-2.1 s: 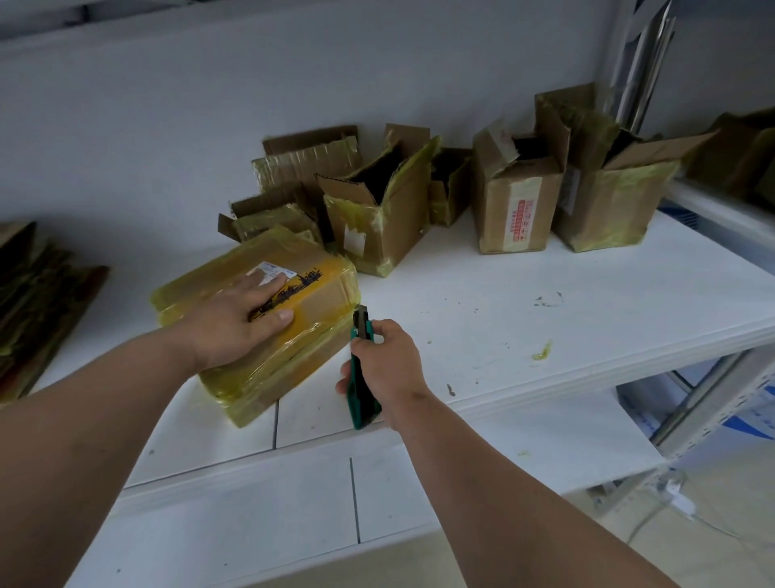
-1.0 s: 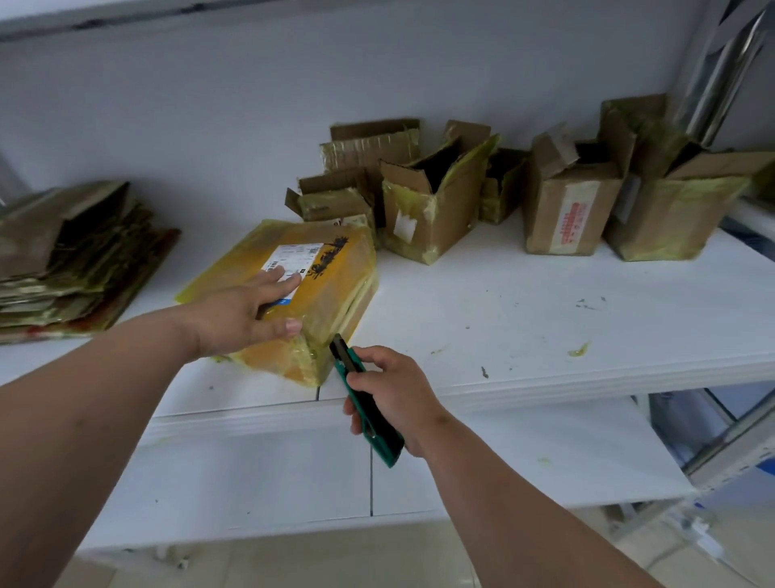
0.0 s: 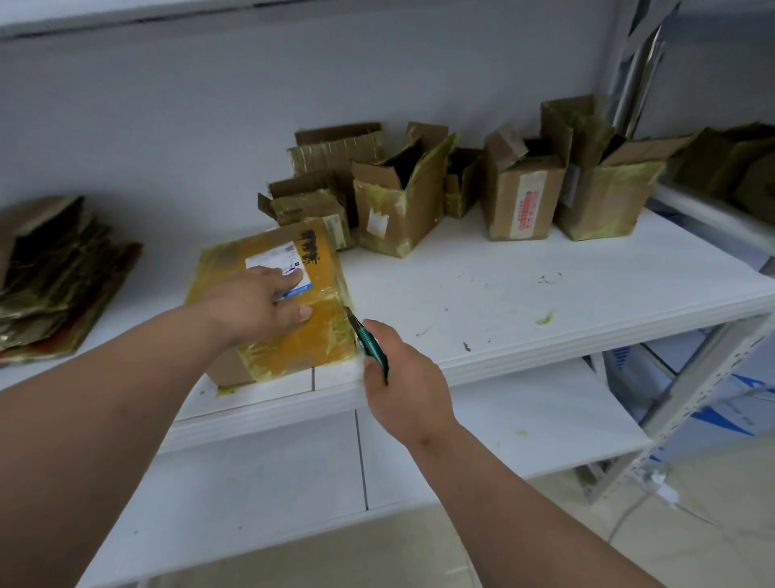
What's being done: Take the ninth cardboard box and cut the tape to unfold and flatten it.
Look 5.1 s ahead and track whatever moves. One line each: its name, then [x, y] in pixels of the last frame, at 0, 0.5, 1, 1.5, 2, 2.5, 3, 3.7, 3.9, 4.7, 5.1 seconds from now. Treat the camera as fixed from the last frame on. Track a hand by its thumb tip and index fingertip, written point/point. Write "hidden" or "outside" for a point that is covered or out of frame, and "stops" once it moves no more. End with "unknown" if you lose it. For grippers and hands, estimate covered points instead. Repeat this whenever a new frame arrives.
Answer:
yellow-taped cardboard box with shipping label: [276, 301] [274, 303] [273, 302] [272, 304] [267, 294] [240, 279] [238, 275] [236, 277] [236, 275] [230, 277] [227, 280]
green utility knife: [371, 347] [368, 346] [367, 347] [371, 365] [399, 340] [394, 309] [412, 327] stops
left hand: [311, 307]/[299, 269] [314, 305]/[303, 268] [316, 305]/[305, 266] [315, 305]/[306, 267] [350, 287]/[304, 254] [210, 304]/[236, 267] [241, 331]/[228, 266] [195, 276]/[189, 288] [191, 272]/[179, 278] [177, 267]/[151, 276] [164, 260]/[140, 275]
right hand: [370, 357]/[364, 314] [363, 357]/[362, 314] [361, 357]/[362, 316] [378, 383]/[367, 351] [393, 346]/[391, 318] [386, 334]/[376, 295] [327, 298]/[312, 279] [270, 284]/[316, 245] [291, 294]/[310, 256] [283, 287]/[325, 268] [282, 307]/[310, 282]

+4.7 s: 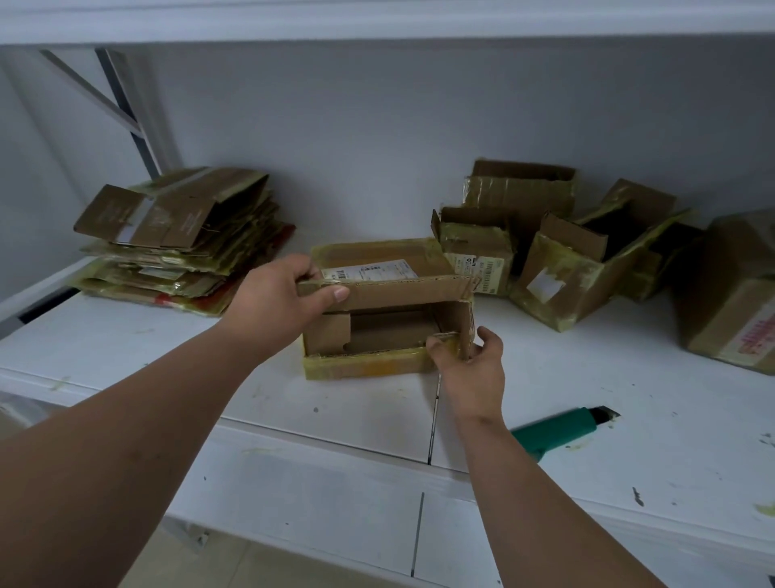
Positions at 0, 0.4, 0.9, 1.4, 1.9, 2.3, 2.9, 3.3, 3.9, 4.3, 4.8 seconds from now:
yellow-taped cardboard box with shipping label: [385, 309] [380, 309] [365, 315] [392, 322] [384, 313] [376, 313] [375, 317] [369, 338] [351, 364] [348, 363] [358, 368]
left hand: [345, 288]/[321, 292] [335, 276]/[311, 287] [313, 274]/[284, 290] [354, 257]/[327, 270] [359, 285]/[312, 262] [324, 304]/[291, 257] [280, 344]/[328, 308] [283, 372]/[328, 348] [333, 401]/[332, 363] [338, 388]/[333, 353] [345, 354]/[337, 326]
right hand: [431, 334]/[477, 323] [420, 351]/[453, 330] [455, 365]/[443, 342] [415, 345]/[468, 319] [445, 339]/[466, 305] [446, 344]/[449, 314] [457, 339]/[430, 329] [441, 365]/[440, 361] [400, 402]/[411, 374] [377, 383]/[406, 357] [358, 359]/[387, 330]

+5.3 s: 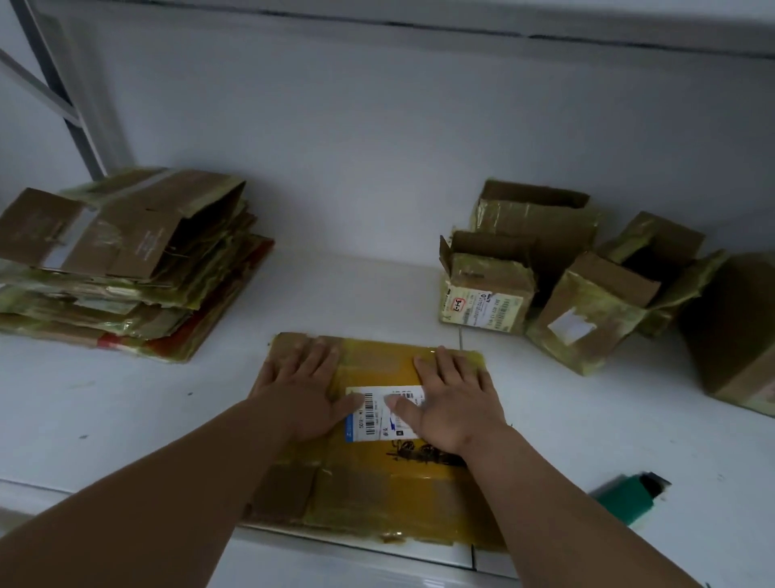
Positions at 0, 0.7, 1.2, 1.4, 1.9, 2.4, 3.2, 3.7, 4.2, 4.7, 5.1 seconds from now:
yellow-taped cardboard box with shipping label: [373, 434] [367, 436] [367, 436] [367, 439] [371, 434] [360, 460] [268, 308] [137, 228] [80, 189] [116, 240] [117, 243]
left hand: [360, 395]/[335, 341] [360, 431]/[349, 367] [359, 463]/[356, 400] [365, 462]/[355, 398] [291, 436]/[255, 396] [266, 447]/[227, 391] [159, 374]/[110, 287] [6, 275]/outside outside [50, 248]/[68, 215] [107, 270]/[118, 243]
right hand: [390, 392]/[418, 348] [365, 453]/[402, 396] [367, 467]/[406, 408] [372, 480]/[406, 416] [451, 454]/[454, 431] [468, 456]/[462, 452] [325, 385]/[335, 365] [228, 313]/[233, 298] [146, 248]/[182, 196] [144, 267]/[177, 255] [73, 296]/[139, 259]

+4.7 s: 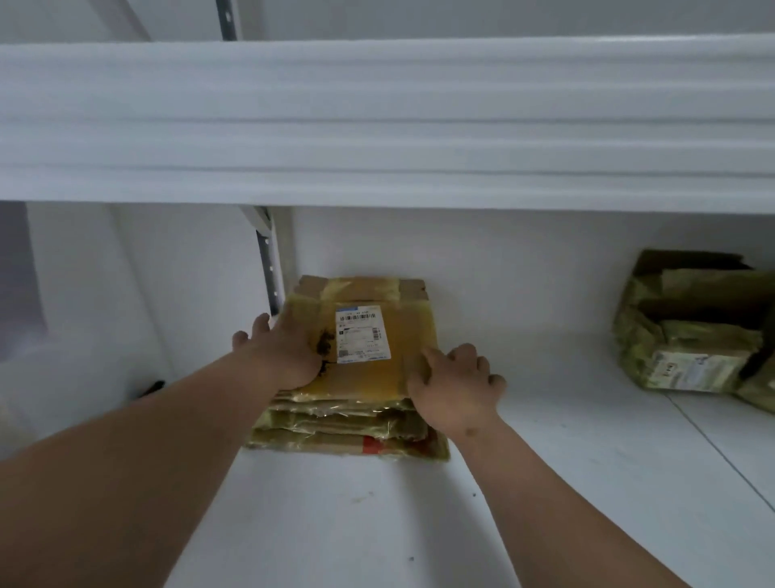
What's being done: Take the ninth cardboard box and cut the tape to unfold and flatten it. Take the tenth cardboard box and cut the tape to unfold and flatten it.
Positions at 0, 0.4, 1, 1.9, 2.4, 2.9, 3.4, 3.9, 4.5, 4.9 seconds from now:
yellow-taped cardboard box with shipping label: [357, 339] [355, 344] [355, 333] [431, 298] stops
brown taped box with small white sticker: [760, 382] [760, 382] [760, 382] [760, 382] [760, 382] outside outside outside [760, 420] outside
left hand: [311, 354]/[308, 320] [362, 371]/[343, 341] [384, 352]/[375, 315] outside outside outside outside outside/[770, 383] [753, 388]/[736, 361] outside
right hand: [420, 365]/[426, 349] [358, 401]/[382, 356] [423, 386]/[426, 360] outside outside outside outside outside outside outside

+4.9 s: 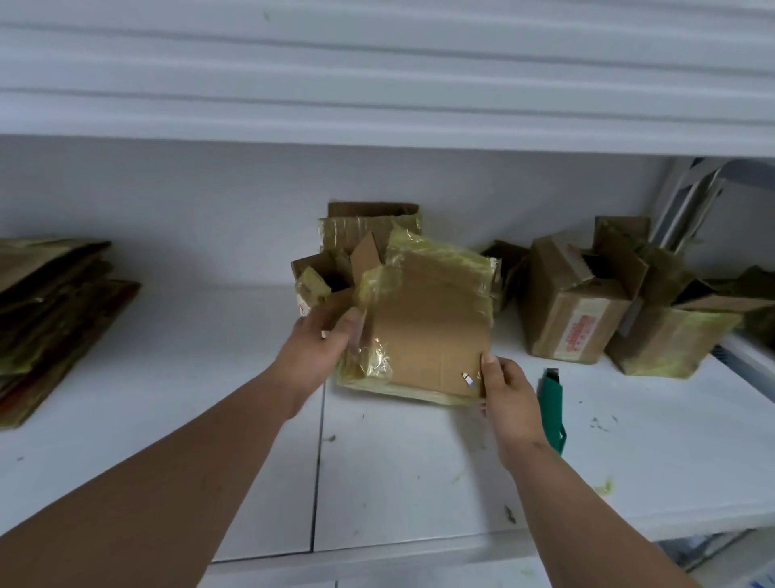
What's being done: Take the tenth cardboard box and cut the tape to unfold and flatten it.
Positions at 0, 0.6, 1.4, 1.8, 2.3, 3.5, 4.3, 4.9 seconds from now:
green utility knife: [551, 410] [551, 410] [551, 410] [547, 402] [507, 422] [503, 408] [502, 398] [500, 420]
brown taped box with small white sticker: [421, 325] [444, 335] [410, 417] [411, 419] [421, 419] [405, 402] [416, 402] [415, 402]
left hand: [359, 307]/[349, 295] [403, 345]/[382, 311] [451, 437]/[440, 384] [489, 457]/[453, 396] [511, 456]/[466, 381] [481, 381]/[458, 347] [522, 381]/[464, 346] [519, 377]/[459, 345]
right hand: [490, 351]/[476, 361] [519, 374]/[502, 377] [508, 433]/[495, 436] [551, 432]/[541, 422] [557, 482]/[554, 440] [559, 427]/[536, 420] [540, 415]/[522, 389] [536, 439]/[525, 428]

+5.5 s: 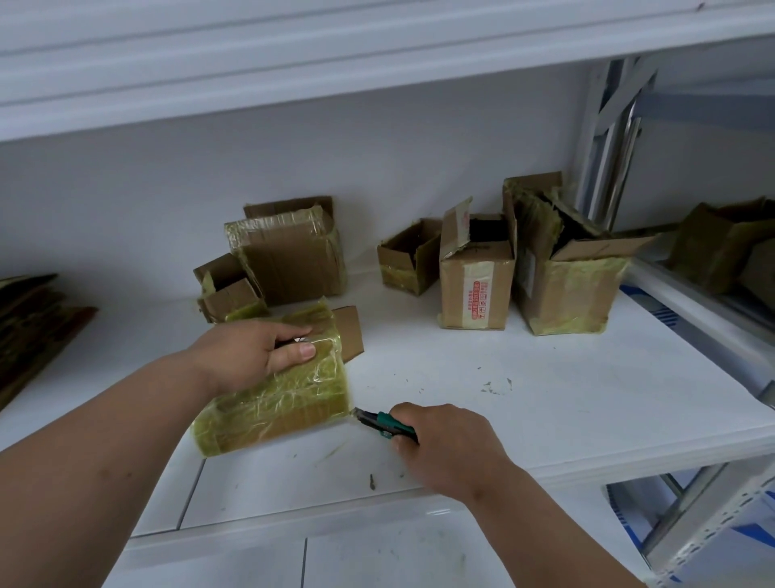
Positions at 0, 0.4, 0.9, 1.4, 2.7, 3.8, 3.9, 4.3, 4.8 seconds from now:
green utility knife: [387, 424] [419, 430] [409, 433] [392, 443] [340, 478] [352, 497] [352, 504] [364, 515] [392, 437]
brown taped box with small white sticker: [276, 384] [309, 370] [315, 376] [309, 378] [306, 375] [300, 371] [299, 372] [306, 358] [318, 359]
left hand: [320, 339]/[319, 323] [363, 325]/[334, 312] [339, 381]/[326, 335] [336, 379]/[328, 336] [329, 375]/[327, 333] [302, 398]/[329, 357] [302, 397]/[328, 357] [341, 365]/[356, 337] [346, 387]/[363, 339]
right hand: [401, 427]/[399, 423] [414, 408]/[397, 398] [402, 402]/[400, 379] [393, 412]/[380, 399] [343, 450]/[325, 435] [345, 469]/[328, 441] [343, 476]/[322, 449] [344, 489]/[328, 459] [390, 448]/[392, 397]

